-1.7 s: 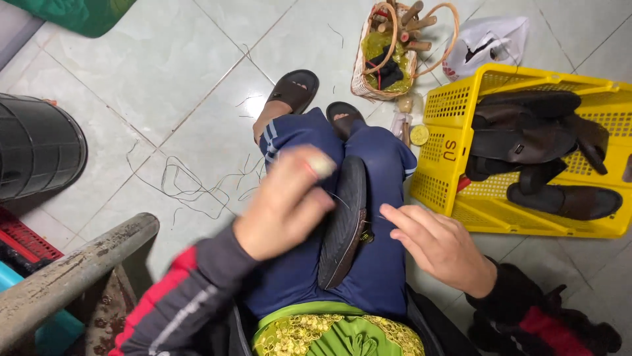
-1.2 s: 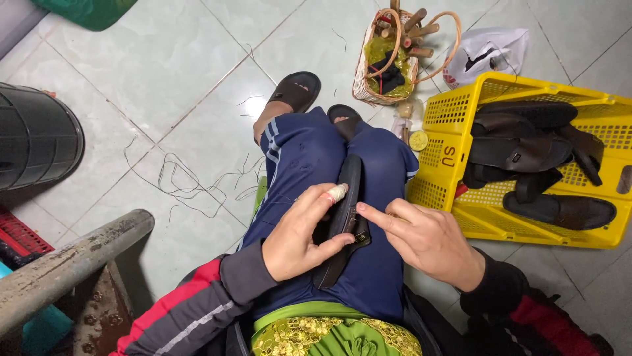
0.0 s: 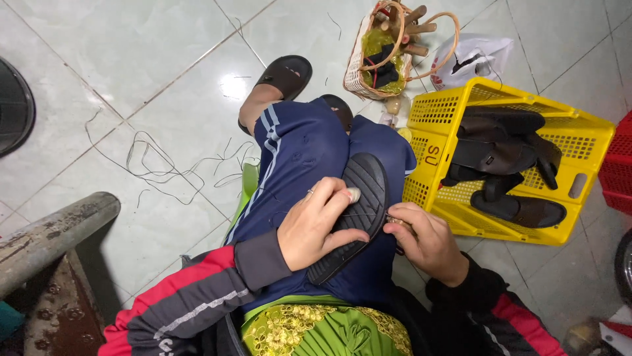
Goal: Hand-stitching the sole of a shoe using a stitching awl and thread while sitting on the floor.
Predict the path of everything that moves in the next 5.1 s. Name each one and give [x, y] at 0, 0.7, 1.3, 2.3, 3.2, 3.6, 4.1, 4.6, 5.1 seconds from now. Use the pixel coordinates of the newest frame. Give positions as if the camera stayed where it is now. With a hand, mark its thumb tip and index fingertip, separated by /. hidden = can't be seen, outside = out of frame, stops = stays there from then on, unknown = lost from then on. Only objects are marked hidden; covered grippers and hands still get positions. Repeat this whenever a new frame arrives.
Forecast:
dark brown slide sandal with black sole: [350, 220] [351, 228] [358, 221] [376, 216] [373, 214] [373, 213] [361, 229] [361, 229] [355, 228]
wooden-handled stitching awl: [397, 222] [398, 222] [399, 222] [409, 225] [414, 223] [463, 245] [413, 242] [415, 234] [414, 215]
dark stitching thread: [363, 215] [367, 219] [370, 223] [391, 221] [394, 217] [391, 224] [378, 229] [370, 200] [366, 212]
left hand: [372, 238]/[355, 201] [372, 249]/[363, 205] [360, 237]/[367, 237] [392, 242]/[382, 242] [389, 232]/[378, 235] [386, 245]/[369, 231] [363, 204]/[372, 220] [340, 107]/[351, 141] [373, 236]/[362, 199]
right hand: [386, 227]/[389, 209] [398, 232]/[381, 213] [388, 224]/[389, 208] [410, 231]/[397, 216] [413, 222]/[402, 212] [468, 239]/[458, 223] [391, 248]/[385, 242] [389, 238]/[386, 223] [411, 217]/[383, 203]

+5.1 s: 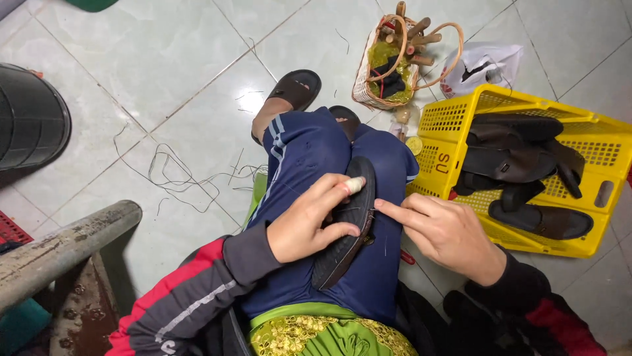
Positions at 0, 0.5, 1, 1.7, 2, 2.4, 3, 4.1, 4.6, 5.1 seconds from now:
dark brown slide sandal with black sole: [346, 223] [342, 227] [341, 227] [342, 222] [344, 224] [348, 235] [356, 229] [361, 226] [368, 226] [363, 220]
wooden-handled stitching awl: [407, 213] [409, 218] [410, 219] [390, 215] [389, 213] [465, 219] [399, 239] [411, 219] [419, 211] [424, 212]
dark stitching thread: [357, 209] hidden hidden [351, 216] [356, 208] [392, 214] [374, 221] [386, 211] stops
left hand: [364, 233]/[354, 196] [360, 236]/[350, 200] [362, 235]/[348, 201] [350, 243]/[338, 237] [342, 215]/[346, 200] [366, 229]/[380, 201] [373, 232]/[360, 224] [386, 220]/[385, 217] [365, 224]/[359, 192] [344, 172]/[357, 191]
right hand: [405, 215]/[376, 201] [403, 223]/[373, 208] [402, 224]/[374, 208] [382, 223]/[379, 200] [379, 221]/[382, 202] [459, 237]/[417, 202] [364, 244]/[377, 216] [376, 219]/[385, 202] [393, 200]/[393, 197] [401, 202]/[403, 200]

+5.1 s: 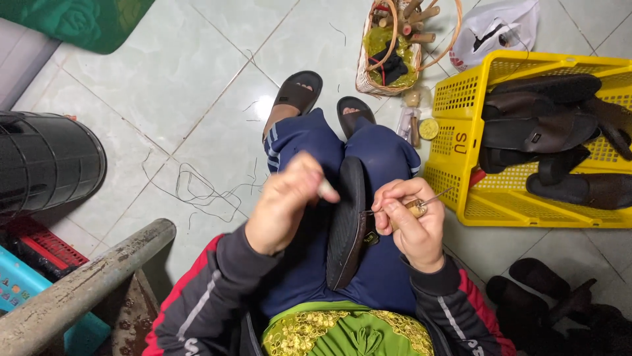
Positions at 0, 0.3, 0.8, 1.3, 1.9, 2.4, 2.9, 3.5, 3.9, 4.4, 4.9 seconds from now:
dark brown slide sandal with black sole: [347, 223] [347, 223] [347, 223] [338, 230] [336, 234] [332, 232] [324, 228] [329, 231] [328, 233] [341, 220] [347, 221]
wooden-handled stitching awl: [415, 208] [410, 218] [410, 209] [398, 222] [404, 229] [399, 225] [365, 220] [397, 225] [379, 221] [394, 217] [390, 216]
dark stitching thread: [366, 212] [368, 216] [371, 205] [364, 213] [364, 213] hidden hidden hidden hidden [339, 219] [353, 215]
left hand: [319, 180]/[336, 196] [350, 129]/[373, 147] [253, 127]/[273, 133] [359, 257]/[342, 196] [346, 254]/[343, 200] [349, 257]/[343, 196] [328, 242]/[320, 191] [343, 249]/[340, 200] [348, 249]/[335, 210] [337, 241]/[328, 236] [349, 229]/[342, 206]
right hand: [389, 200]/[391, 197] [387, 208]/[390, 204] [387, 207]/[396, 190] [388, 238]/[369, 213] [397, 240]/[365, 214] [400, 242]/[366, 213] [365, 234]/[335, 214] [394, 242]/[364, 213] [374, 227]/[349, 208] [381, 226]/[378, 207] [382, 227]/[373, 210]

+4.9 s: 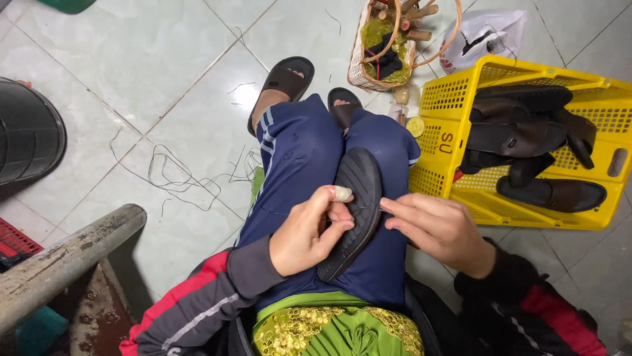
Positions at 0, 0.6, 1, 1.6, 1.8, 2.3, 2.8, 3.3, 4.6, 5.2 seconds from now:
wooden-handled stitching awl: [397, 211] [420, 226] [417, 234] [428, 215] [427, 216] [416, 215] [410, 225] [393, 239] [391, 232] [428, 288]
dark stitching thread: [361, 208] [378, 204] [381, 209] [388, 203] [390, 201] [381, 203] [372, 204] [295, 195] [347, 215] [332, 203]
left hand: [354, 222]/[349, 199] [369, 226]/[365, 200] [369, 233]/[358, 192] [370, 231]/[360, 191] [372, 231]/[362, 192] [369, 229]/[361, 190] [364, 230]/[357, 194] [233, 177]/[226, 178] [351, 243]/[330, 219] [289, 208]/[282, 174]
right hand: [388, 221]/[381, 205] [427, 242]/[400, 217] [389, 225]/[388, 223] [407, 201]/[417, 195] [412, 201]/[418, 200] [406, 202]/[409, 190] [380, 206]/[403, 191] [364, 225]/[382, 218] [371, 216]/[378, 209] [397, 291]/[403, 265]

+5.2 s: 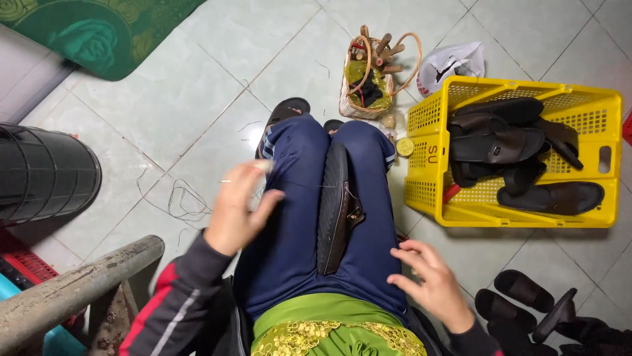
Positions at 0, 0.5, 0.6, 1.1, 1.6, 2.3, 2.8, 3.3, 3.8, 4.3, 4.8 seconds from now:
wooden-handled stitching awl: [421, 272] [411, 229] [402, 228] [437, 241] [389, 231] [376, 209] [409, 205] [377, 181] [371, 173] hidden hidden
red thread snips: [402, 238] [402, 238] [396, 234] [421, 226] [369, 208] [350, 176] [369, 172] [293, 166] [383, 170] [435, 172] [415, 226]
dark stitching thread: [314, 185] [342, 185] [339, 188] [335, 190] [338, 185] [341, 187] [323, 193] [308, 199] [302, 196] hidden hidden
left hand: [278, 195]/[269, 163] [345, 186]/[344, 181] [343, 188]/[339, 184] [340, 194]/[332, 190] [336, 191]/[333, 185] [347, 186]/[337, 191] [274, 168]/[280, 150] [306, 198]/[292, 203] [301, 196]/[287, 205] [267, 190]/[262, 176] [284, 186]/[284, 170]
right hand: [391, 278]/[394, 253] [402, 232]/[406, 222] [401, 235]/[402, 227] [424, 239]/[420, 228] [376, 220]/[367, 207] [349, 198]/[347, 176] [371, 195]/[377, 170] [334, 176]/[335, 164] [336, 172]/[345, 181] [421, 195]/[424, 172] [395, 240]/[396, 227]

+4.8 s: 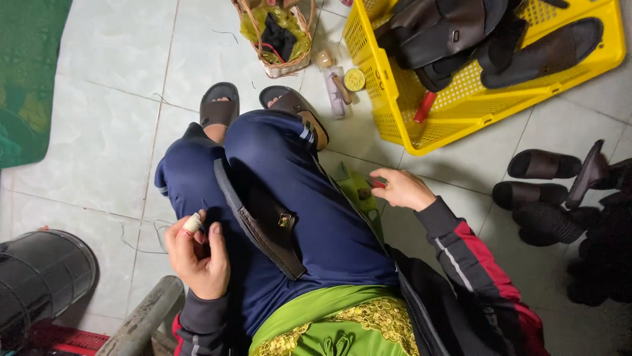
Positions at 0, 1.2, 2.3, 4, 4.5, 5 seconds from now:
dark brown slide sandal with black sole: [261, 220] [261, 220] [308, 208] outside outside hidden
wooden-handled stitching awl: hidden hidden [429, 145] [525, 195] [463, 129] [403, 107]
red thread snips: [376, 182] [367, 197] hidden [373, 197] stops
left hand: [215, 226]/[203, 214] [216, 236]/[204, 226] [236, 262]/[234, 228] unknown
right hand: [376, 193]/[374, 176] [371, 185]/[375, 178] [392, 150]/[380, 129] [569, 160]/[572, 157] [486, 89]/[477, 90] [411, 85]/[410, 82]

